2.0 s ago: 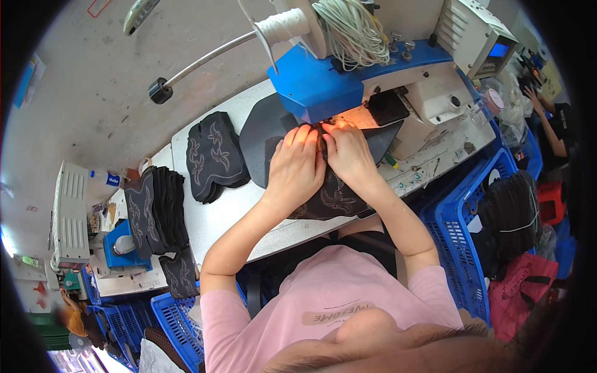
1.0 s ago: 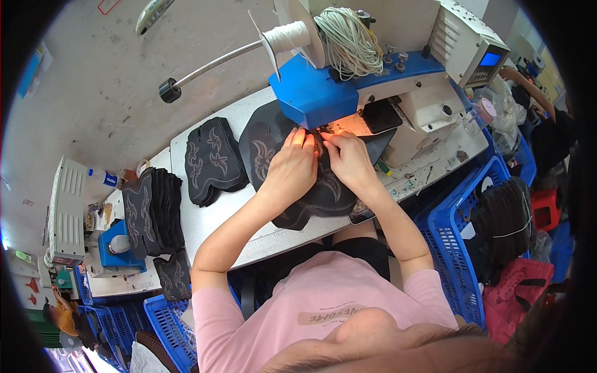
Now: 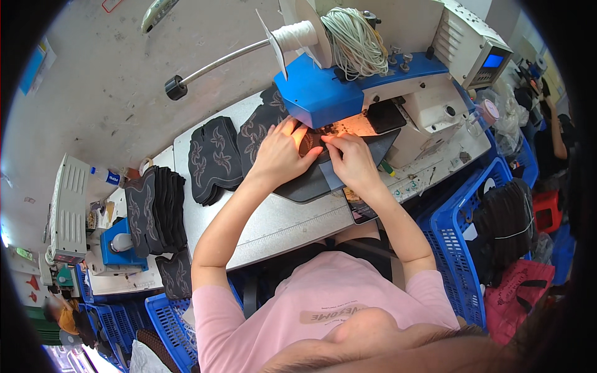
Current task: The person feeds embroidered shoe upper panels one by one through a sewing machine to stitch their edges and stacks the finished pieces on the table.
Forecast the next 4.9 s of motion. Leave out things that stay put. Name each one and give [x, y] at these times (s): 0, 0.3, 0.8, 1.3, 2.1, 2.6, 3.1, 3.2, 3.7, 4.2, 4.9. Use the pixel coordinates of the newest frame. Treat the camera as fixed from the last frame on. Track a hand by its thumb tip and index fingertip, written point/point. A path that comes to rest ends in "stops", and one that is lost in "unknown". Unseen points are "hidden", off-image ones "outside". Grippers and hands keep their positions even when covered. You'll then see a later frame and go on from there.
black embroidered shoe upper panel: [271, 132] [259, 125] [281, 191] [306, 198] [306, 196] [293, 184] [295, 184] [295, 181] [293, 176] [293, 173] [275, 150]
left hand: [316, 150]/[306, 128] [313, 142]/[303, 118] [307, 170]/[294, 151] [323, 172]/[320, 149] [322, 167]/[321, 144] [315, 160]/[319, 140] [315, 159]/[316, 141] [314, 158]/[314, 141] [315, 159]/[313, 140] [321, 156]/[317, 139] [311, 150]/[312, 135]
right hand: [329, 146]/[325, 138] [328, 151]/[322, 140] [325, 159]/[327, 147] [330, 155]/[331, 144] [331, 151]/[328, 140] [329, 147]/[330, 136] [328, 148]/[329, 136] [328, 149]/[329, 138] [336, 158]/[339, 152] [344, 134]/[340, 131] [338, 136]/[334, 132]

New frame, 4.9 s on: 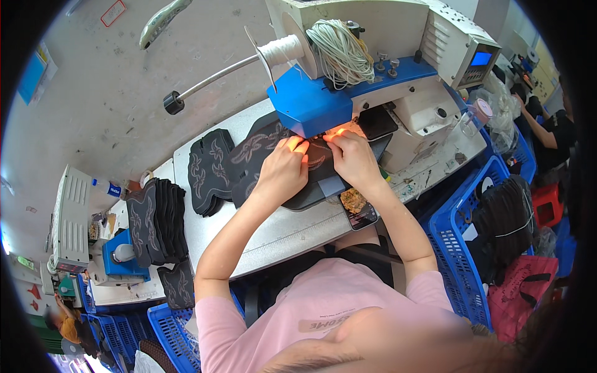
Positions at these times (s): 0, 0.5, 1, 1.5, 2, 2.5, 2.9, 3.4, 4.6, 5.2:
black embroidered shoe upper panel: [271, 160] [257, 149] [257, 150] [254, 155] [261, 171] [155, 221] [125, 239] [139, 231] [142, 225] [142, 225]
black embroidered shoe upper panel: [209, 170] [209, 170] [209, 170] [209, 170] [209, 170] [209, 170] [209, 170] [209, 170] [291, 176] [302, 187]
left hand: [305, 159]/[306, 145] [303, 158]/[303, 144] [305, 166]/[308, 151] [299, 161]/[296, 143] [277, 216]/[288, 195] [135, 228]/[141, 225] [145, 203]/[132, 198] [180, 174]/[158, 176] [326, 225]/[331, 212] [322, 187]/[312, 163]
right hand: [332, 144]/[328, 140] [324, 160]/[320, 154] [321, 161]/[317, 153] [322, 161]/[316, 149] [323, 160]/[319, 149] [329, 155]/[322, 144] [332, 155]/[325, 144] [333, 154]/[326, 144] [318, 164]/[324, 164] [328, 168]/[328, 151]

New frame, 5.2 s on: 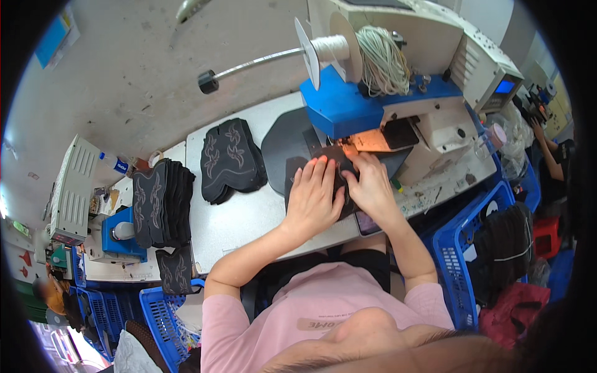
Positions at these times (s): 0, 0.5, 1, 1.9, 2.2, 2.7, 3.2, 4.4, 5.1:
black embroidered shoe upper panel: [317, 186] [322, 190] [325, 191] [314, 178] [304, 165] [289, 142] [277, 132] [314, 203] [306, 194]
left hand: [339, 189]/[332, 164] [336, 183]/[333, 157] [333, 177]/[332, 155] [332, 163]/[330, 147] [327, 161]/[326, 149] [332, 161]/[321, 136] [324, 149]/[314, 121] [335, 178]/[337, 155] [328, 168]/[328, 151]
right hand: [347, 172]/[349, 155] [344, 158]/[343, 149] [345, 153]/[344, 148] [350, 156]/[348, 150] [350, 156]/[347, 151] [349, 157]/[345, 150] [345, 163]/[337, 152] [345, 161]/[346, 160] [344, 155]/[344, 149]

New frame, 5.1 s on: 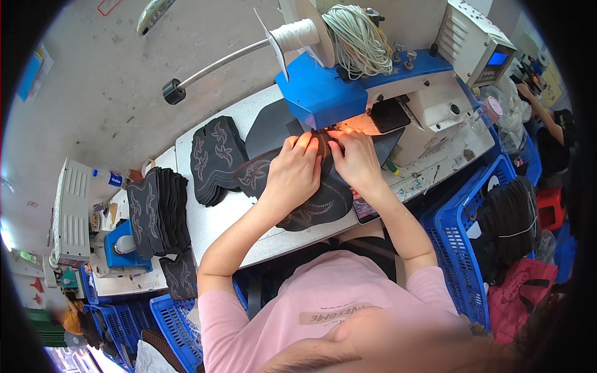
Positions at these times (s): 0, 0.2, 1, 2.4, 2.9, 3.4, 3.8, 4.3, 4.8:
black embroidered shoe upper panel: [298, 186] [298, 183] [298, 178] [265, 133] [262, 137] [257, 145] [273, 156] [179, 203] [235, 228]
left hand: [317, 159]/[315, 141] [318, 158]/[315, 140] [325, 155]/[319, 139] [312, 153]/[315, 138] [317, 159]/[319, 141] [307, 154]/[301, 134] [288, 207]/[301, 185] [182, 229]/[181, 210] [268, 231]/[267, 219]
right hand: [332, 143]/[332, 136] [333, 143]/[333, 137] [342, 134]/[343, 130] [332, 151]/[329, 145] [331, 152]/[328, 143] [332, 151]/[327, 141] [336, 149]/[333, 144] [337, 152]/[337, 149] [311, 185]/[293, 165]

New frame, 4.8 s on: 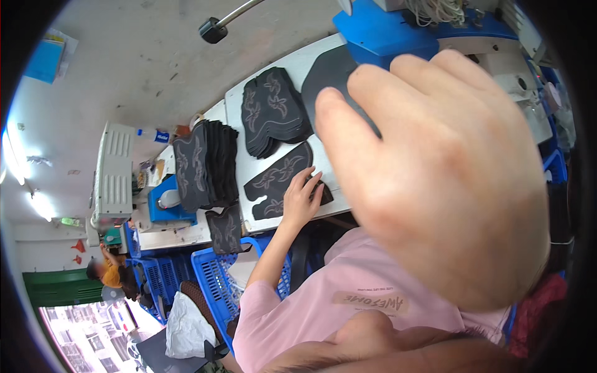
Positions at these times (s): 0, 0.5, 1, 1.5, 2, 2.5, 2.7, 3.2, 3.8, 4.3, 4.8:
black embroidered shoe upper panel: [269, 108] [269, 108] [269, 108] [269, 108] [269, 108] [269, 108] [269, 108] [269, 108] [269, 108] [269, 108] [254, 98]
left hand: [320, 189]/[319, 177] [284, 140]/[282, 134] [293, 132]/[287, 126] [296, 127]/[290, 122] [293, 128]/[287, 123] [292, 128]/[287, 124] [294, 127]/[288, 122] [291, 125]/[287, 123] [285, 121]/[284, 122] [284, 121]/[283, 121] [238, 105]/[233, 92]
right hand: [381, 140]/[360, 113] [348, 158]/[323, 132] [398, 135]/[371, 105] [446, 101]/[370, 10] [427, 84]/[391, 20] unknown

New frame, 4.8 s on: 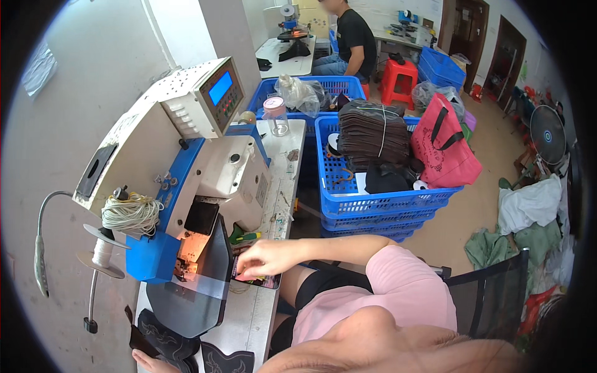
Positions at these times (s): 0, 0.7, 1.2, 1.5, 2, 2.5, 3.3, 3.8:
black embroidered shoe upper panel: [149, 343] [213, 315] [226, 305] [218, 309] [213, 301] [221, 306] [218, 306] [213, 308]
left hand: [147, 354]/[136, 348] [199, 306]/[182, 294] [219, 305]/[203, 295] [213, 302]/[195, 293] [222, 295]/[200, 284] [204, 287]/[190, 277] [198, 287]/[186, 281] [194, 287]/[185, 283]
right hand: [246, 276]/[242, 274] [235, 308]/[252, 306] [209, 289]/[214, 283] [215, 288]/[208, 282] [213, 279]/[193, 274] [199, 273]/[195, 270] stops

